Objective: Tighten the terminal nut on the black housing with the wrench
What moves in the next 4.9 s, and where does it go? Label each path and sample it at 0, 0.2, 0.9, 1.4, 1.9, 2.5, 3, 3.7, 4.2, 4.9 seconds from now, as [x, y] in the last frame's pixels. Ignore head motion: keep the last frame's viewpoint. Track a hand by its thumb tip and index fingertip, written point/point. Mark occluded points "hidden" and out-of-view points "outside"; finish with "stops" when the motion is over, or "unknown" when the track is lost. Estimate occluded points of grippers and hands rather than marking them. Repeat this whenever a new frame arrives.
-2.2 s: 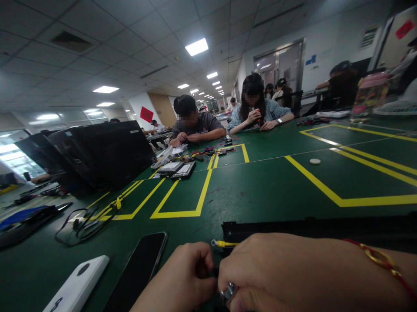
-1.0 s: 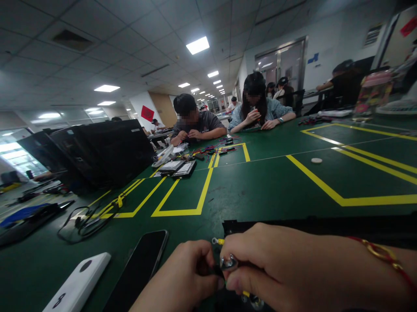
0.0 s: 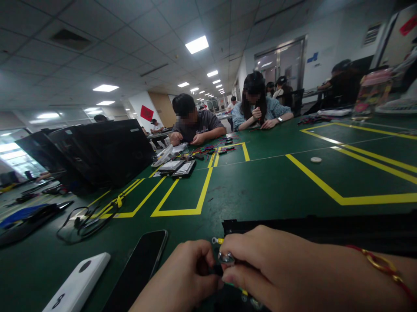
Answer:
small silver wrench: [227, 260] [227, 256] [233, 254] [233, 264] [232, 265] [233, 257] [237, 250] [237, 241] [236, 253] [236, 253]
right hand: [238, 275]/[235, 273] [237, 271]/[233, 269] [239, 272]/[243, 270] [242, 279]/[238, 280] [240, 279]/[237, 278] [240, 268]/[235, 269] [241, 256]/[235, 256] [246, 260]/[239, 254] [247, 274]/[237, 274] [247, 275]/[241, 270]

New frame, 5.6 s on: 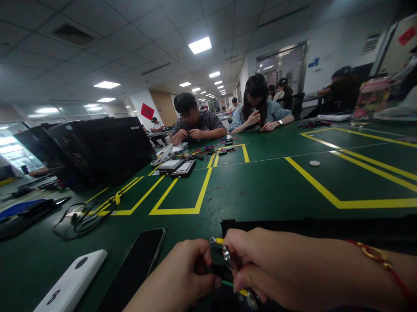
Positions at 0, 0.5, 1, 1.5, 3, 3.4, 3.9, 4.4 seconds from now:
small silver wrench: [231, 264] [239, 249] [239, 260] [238, 275] [234, 269] [236, 256] [237, 255] [236, 259]
right hand: [247, 282]/[237, 270] [246, 267]/[240, 266] [250, 276]/[241, 286] [253, 293]/[240, 297] [253, 292]/[240, 286] [244, 278]/[239, 266] [246, 276]/[242, 271] [247, 280]/[238, 270]

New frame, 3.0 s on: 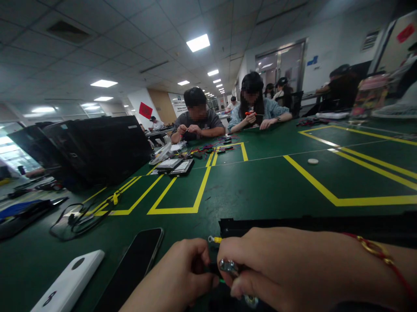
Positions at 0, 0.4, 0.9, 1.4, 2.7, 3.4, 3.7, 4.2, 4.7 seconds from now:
small silver wrench: [231, 269] [233, 256] [234, 255] [233, 258] [235, 236] [232, 274] [229, 276] [225, 271] [233, 244]
right hand: [250, 291]/[237, 286] [241, 277]/[236, 266] [243, 276]/[239, 270] [244, 280]/[235, 270] [238, 259]/[236, 263] [244, 298]/[241, 301] [247, 294]/[237, 294] [236, 294]/[230, 281] [235, 268]/[235, 263]

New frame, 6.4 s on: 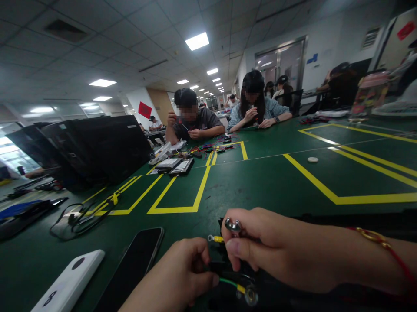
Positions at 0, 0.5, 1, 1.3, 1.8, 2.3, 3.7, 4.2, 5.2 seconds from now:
small silver wrench: [235, 230] [232, 257] [228, 259] [225, 253] [224, 256] [232, 258] [222, 276] [218, 274] [221, 268]
right hand: [232, 250]/[236, 257] [241, 276]/[237, 272] [236, 278]/[231, 267] [229, 272]/[225, 262] [231, 278]/[227, 264] [238, 276]/[242, 294] [237, 295]/[232, 302] [231, 296]/[231, 296] [235, 291]/[231, 288]

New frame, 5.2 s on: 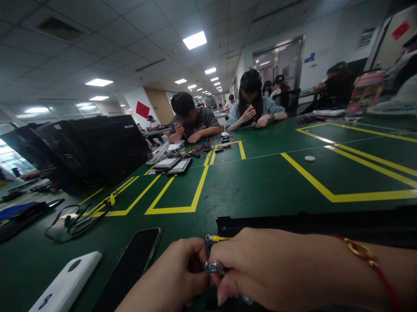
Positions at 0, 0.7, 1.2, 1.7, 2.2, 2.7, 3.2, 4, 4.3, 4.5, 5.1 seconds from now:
small silver wrench: [216, 269] [216, 260] [224, 262] [223, 268] [210, 269] [213, 253] [224, 227] [219, 276] [217, 271] [216, 266] [219, 248]
right hand: [230, 291]/[226, 288] [223, 282]/[224, 271] [236, 279]/[236, 298] [235, 285]/[233, 295] [219, 291]/[221, 280] [219, 275]/[219, 268] [222, 244]/[228, 258] [230, 296]/[228, 297] [228, 288]/[225, 286] [224, 282]/[222, 276] [222, 264]/[224, 266]

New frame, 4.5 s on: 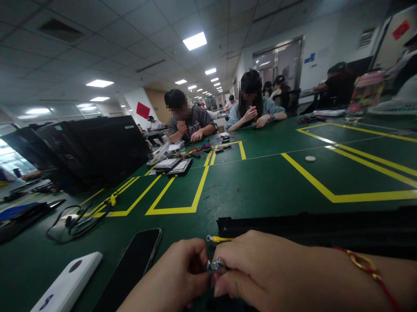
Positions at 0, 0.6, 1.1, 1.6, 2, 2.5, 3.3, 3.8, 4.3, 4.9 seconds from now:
small silver wrench: [218, 267] [220, 249] [224, 261] [225, 277] [223, 282] [218, 284] [226, 227] [234, 256] [235, 263] [228, 264]
right hand: [225, 283]/[223, 277] [223, 265]/[225, 267] [236, 278]/[234, 296] [235, 292]/[240, 308] [234, 303]/outside [226, 305]/[230, 300] [226, 250]/[225, 250] [242, 273]/[236, 269] [243, 289]/[237, 278] [237, 298]/[236, 277]

